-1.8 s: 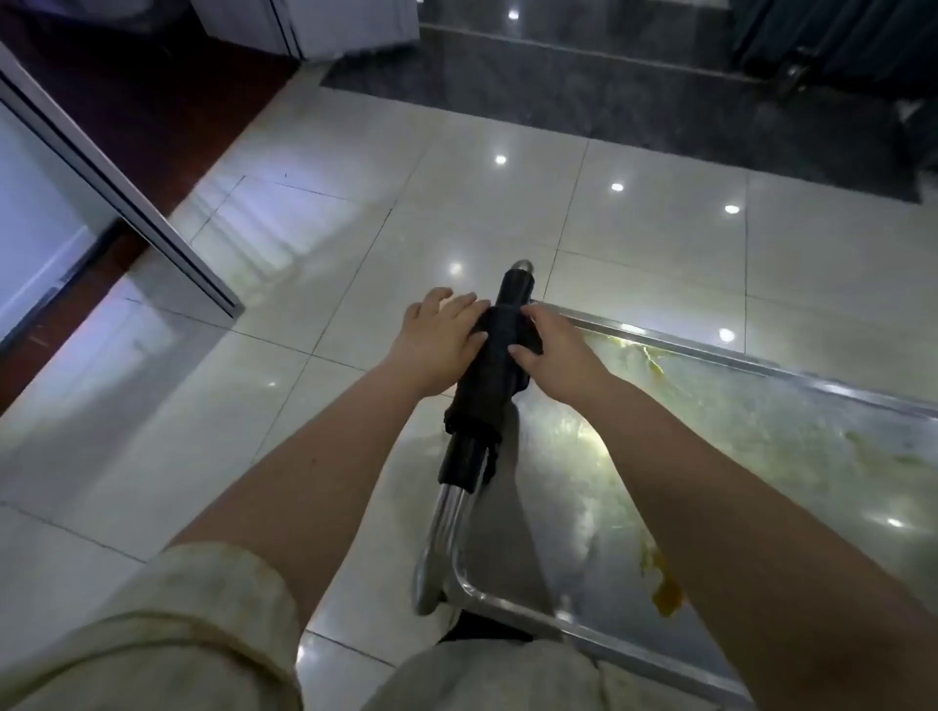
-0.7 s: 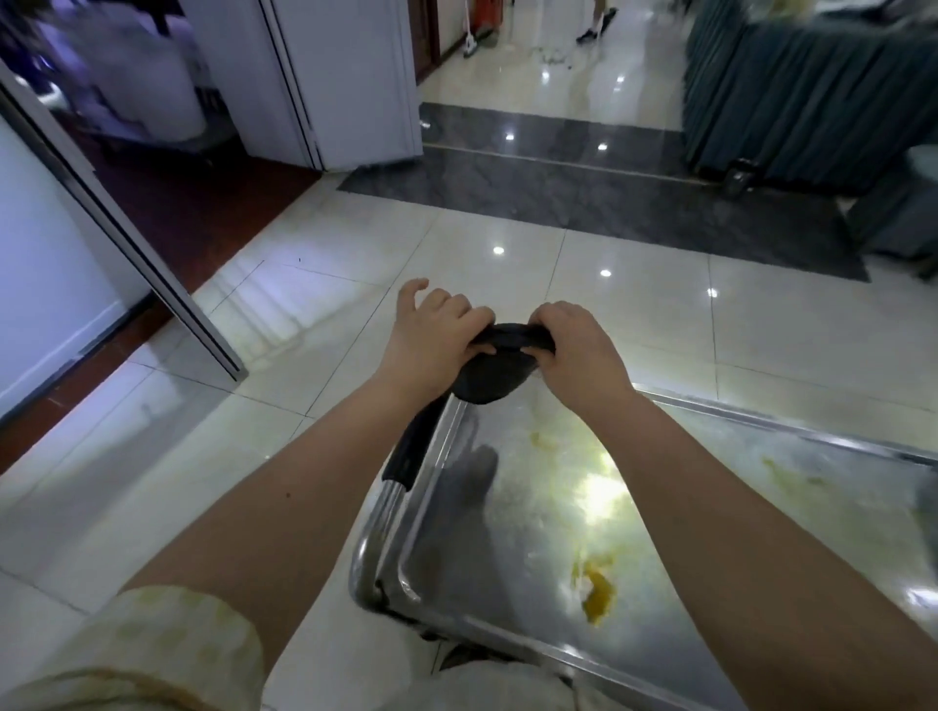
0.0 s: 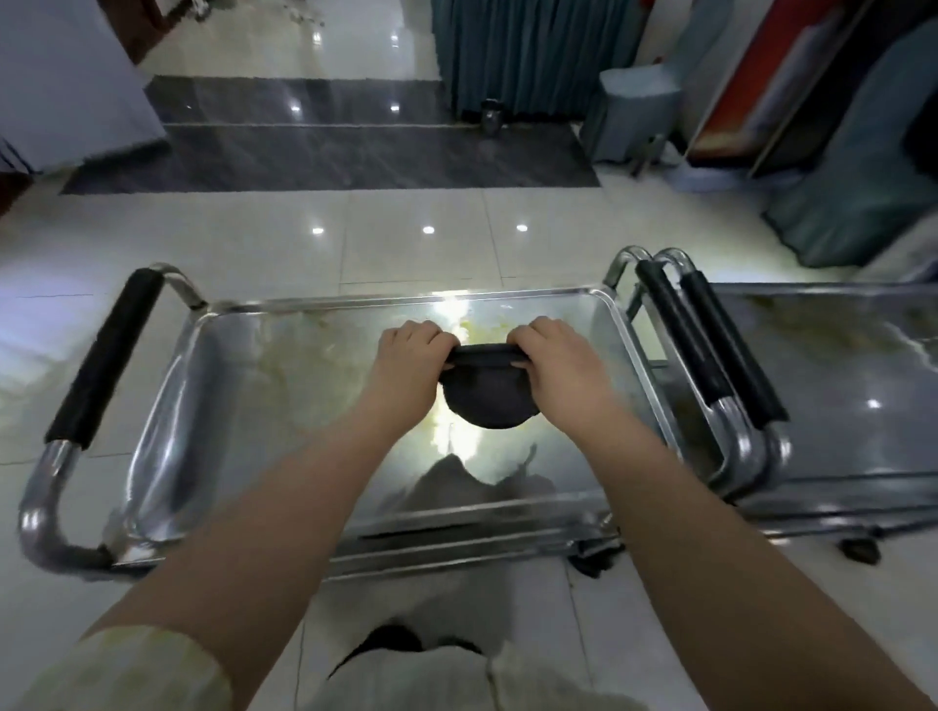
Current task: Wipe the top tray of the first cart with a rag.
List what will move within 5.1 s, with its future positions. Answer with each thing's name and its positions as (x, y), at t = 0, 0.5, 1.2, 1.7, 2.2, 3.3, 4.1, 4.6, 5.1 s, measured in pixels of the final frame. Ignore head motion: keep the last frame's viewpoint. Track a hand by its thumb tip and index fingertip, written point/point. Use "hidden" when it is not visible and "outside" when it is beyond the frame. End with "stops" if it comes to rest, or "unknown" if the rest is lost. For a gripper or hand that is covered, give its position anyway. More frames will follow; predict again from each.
dark gray rag with yellow lining: (488, 386) (582, 453) (596, 432) (625, 425) (628, 401) (614, 367) (524, 338) (562, 312) (592, 308)
left hand: (419, 378)/(443, 360) (552, 424)/(551, 413) (517, 415)/(511, 386) (502, 416)/(492, 390) (460, 383)/(456, 359) (455, 379)/(453, 354) (444, 360)/(437, 339) stops
right hand: (531, 361)/(515, 350) (641, 434)/(625, 425) (571, 437)/(571, 397) (585, 428)/(592, 393) (591, 394)/(609, 373) (578, 360)/(596, 341) (490, 337)/(499, 313) (532, 309)/(547, 293) (567, 304)/(583, 291)

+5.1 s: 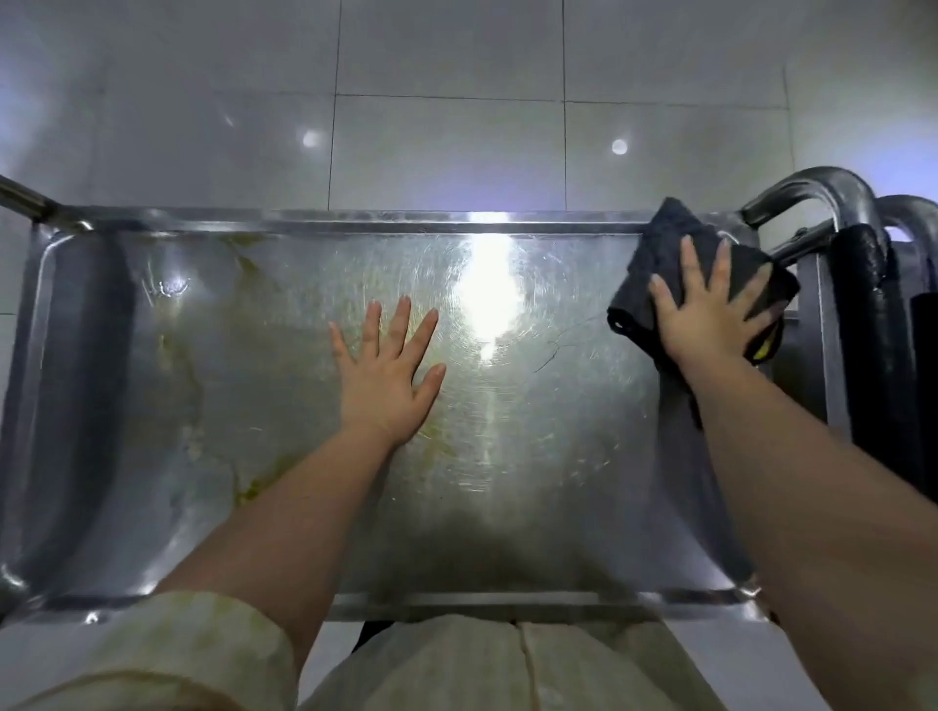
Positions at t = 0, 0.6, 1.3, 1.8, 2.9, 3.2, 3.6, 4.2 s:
dark gray rag with yellow lining: (699, 289) (531, 499) (565, 548) (601, 302) (677, 533) (671, 307) (687, 499) (476, 499)
left hand: (436, 360)/(425, 310) (420, 352)/(417, 306) (441, 366)/(424, 311) (455, 369)/(426, 312) (456, 371)/(428, 315) (467, 378)/(440, 317) (469, 380)/(440, 316) (426, 441)/(405, 392)
right hand: (657, 277)/(693, 244) (484, 508)/(494, 449) (517, 555)/(530, 494) (549, 307)/(572, 258) (627, 534)/(634, 478) (621, 306)/(639, 256) (640, 504)/(655, 443) (491, 446)/(501, 396)

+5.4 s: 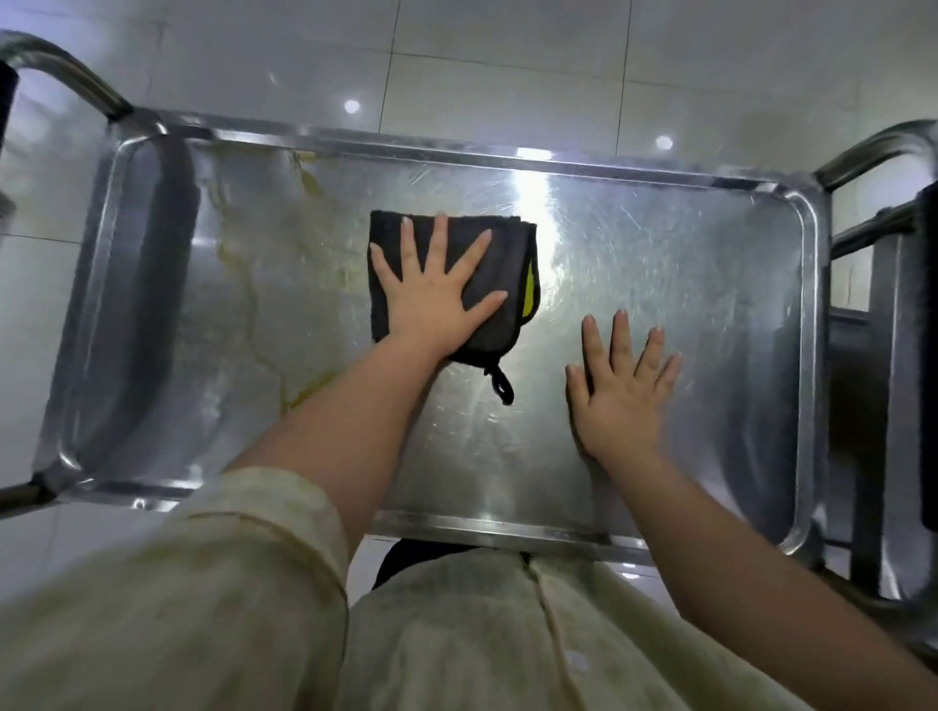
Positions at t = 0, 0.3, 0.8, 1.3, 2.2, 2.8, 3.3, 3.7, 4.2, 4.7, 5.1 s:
dark gray rag with yellow lining: (451, 287) (465, 335) (475, 211) (486, 294) (379, 259) (358, 210) (282, 197) (322, 226) (372, 255) (317, 219) (193, 190)
left hand: (502, 289)/(479, 231) (513, 348)/(493, 283) (524, 217)/(504, 160) (534, 308)/(522, 247) (429, 258)/(401, 203) (415, 213)/(391, 158) (333, 203)/(311, 148) (368, 234)/(352, 173) (417, 271)/(406, 212) (368, 227)/(348, 166) (250, 194)/(218, 139)
right hand: (578, 366)/(596, 321) (586, 281)/(602, 239) (586, 272)/(605, 233) (585, 279)/(602, 237) (504, 276)/(516, 226) (479, 269)/(503, 225) (478, 268)/(502, 227) (479, 270)/(501, 228) (474, 272)/(496, 230) stops

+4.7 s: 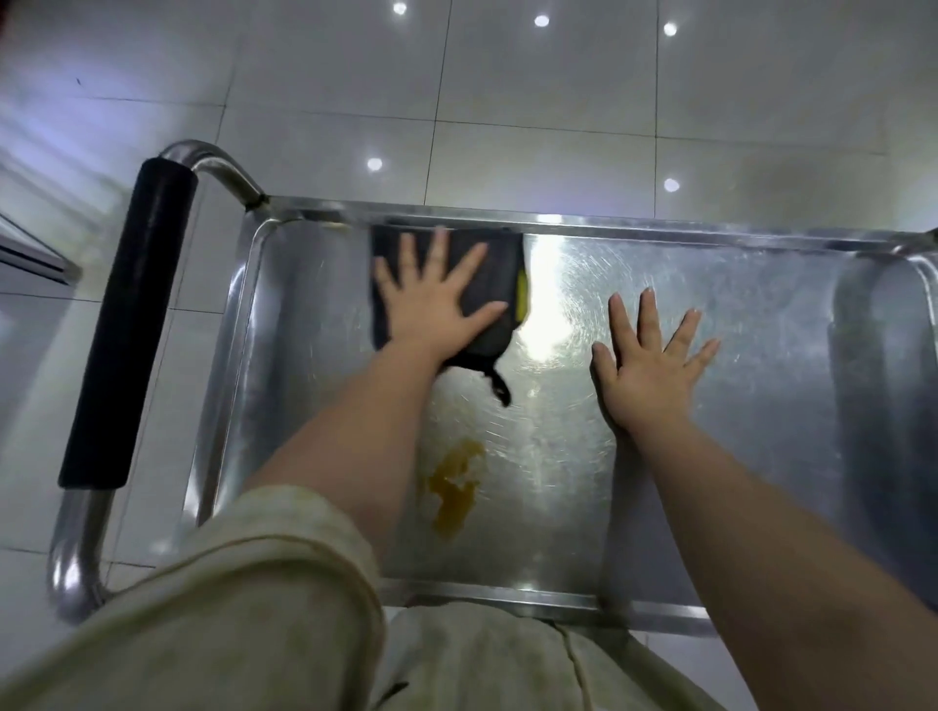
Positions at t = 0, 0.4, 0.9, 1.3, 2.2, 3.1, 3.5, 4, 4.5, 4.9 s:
dark gray rag with yellow lining: (447, 296) (330, 274) (499, 330) (353, 348) (430, 395) (345, 405) (492, 456) (369, 475) (279, 512) (474, 500)
left hand: (501, 303)/(475, 245) (385, 275)/(351, 225) (545, 344)/(524, 283) (411, 344)/(370, 296) (490, 398)/(455, 335) (402, 410)/(368, 351) (545, 475)/(521, 403) (429, 477)/(394, 412) (332, 516)/(299, 450) (532, 524)/(505, 447)
right hand: (603, 344)/(623, 300) (603, 344)/(623, 299) (606, 344)/(622, 300) (615, 377)/(628, 333) (638, 419)/(661, 375) (582, 463)/(600, 413) (581, 469)/(592, 419) (579, 462)/(592, 413) (574, 466)/(587, 415) (576, 464)/(595, 412)

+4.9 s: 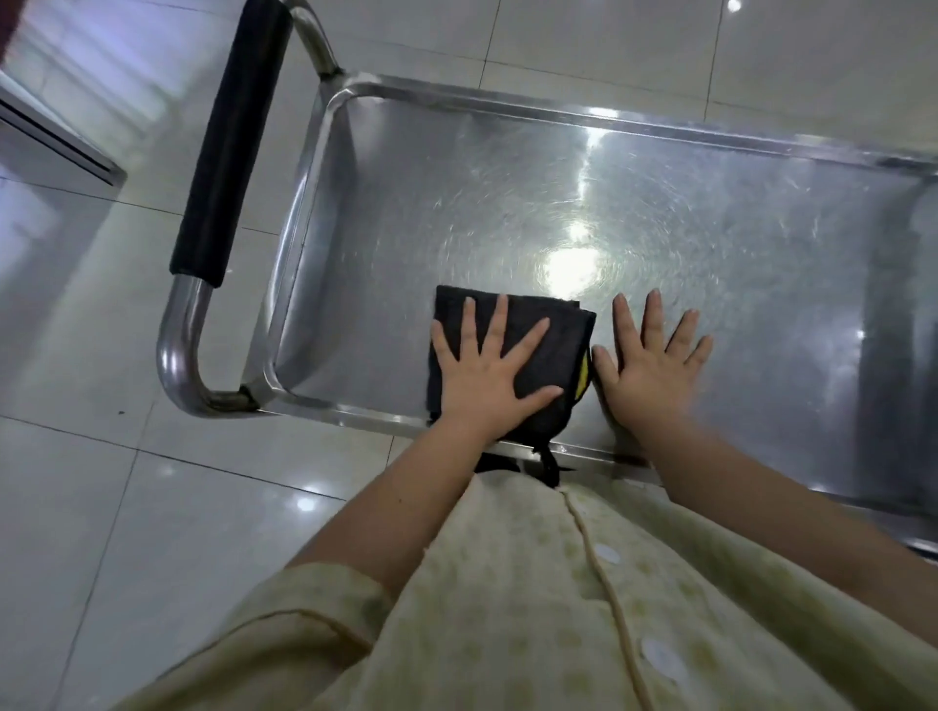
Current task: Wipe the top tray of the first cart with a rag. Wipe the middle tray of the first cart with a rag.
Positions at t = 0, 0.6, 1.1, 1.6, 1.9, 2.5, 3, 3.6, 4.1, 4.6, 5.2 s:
dark gray rag with yellow lining: (507, 364) (442, 373) (332, 364) (601, 407) (635, 428) (678, 214) (682, 303) (779, 400) (870, 219) (813, 432) (806, 435)
left hand: (558, 387)/(540, 320) (489, 390)/(462, 322) (383, 370)/(349, 311) (658, 432)/(629, 360) (685, 452)/(657, 384) (733, 228)/(703, 176) (733, 319)/(710, 260) (835, 428)/(815, 361) outside/(914, 185) (865, 468)/(854, 399) (789, 363)/(773, 350)
right hand: (603, 346)/(626, 302) (598, 347)/(621, 300) (595, 356)/(611, 306) (715, 397)/(739, 352) (765, 344)/(778, 300) (763, 335)/(775, 292) (781, 349)/(783, 307) (935, 375)/outside (935, 376)/outside outside (845, 389)/(848, 373)

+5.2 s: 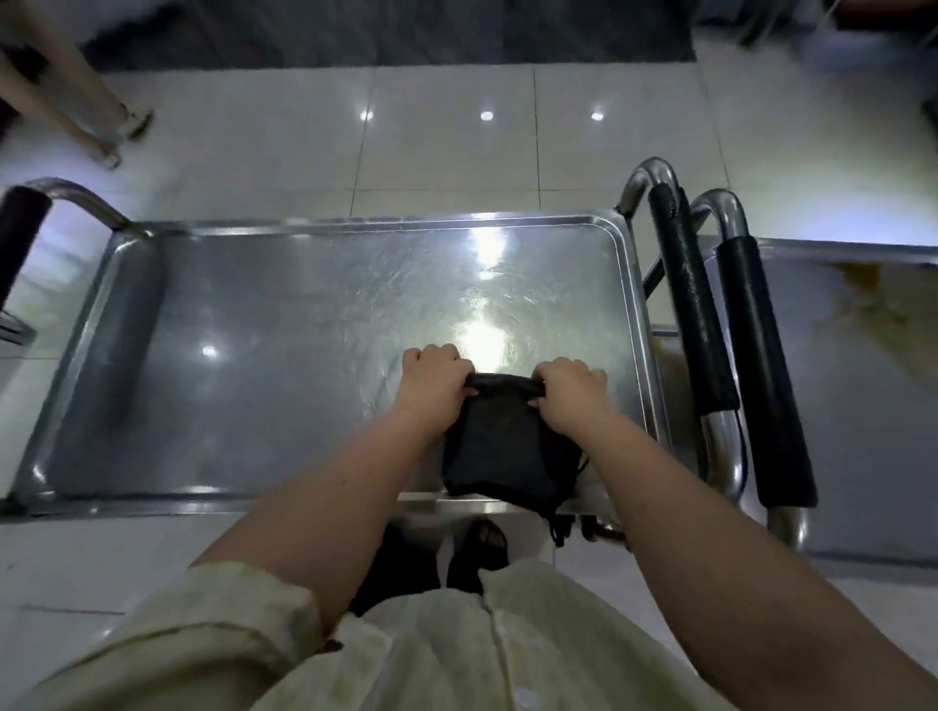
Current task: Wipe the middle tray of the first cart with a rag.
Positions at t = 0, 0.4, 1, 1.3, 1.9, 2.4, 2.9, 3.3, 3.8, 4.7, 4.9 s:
dark gray rag with yellow lining: (510, 440) (363, 278) outside outside (428, 605) (476, 488) (520, 479) (550, 485) (472, 448) (553, 425) (461, 401)
left hand: (475, 381)/(470, 373) (294, 266)/(299, 251) unknown
right hand: (529, 394)/(533, 380) (414, 266)/(409, 249) unknown

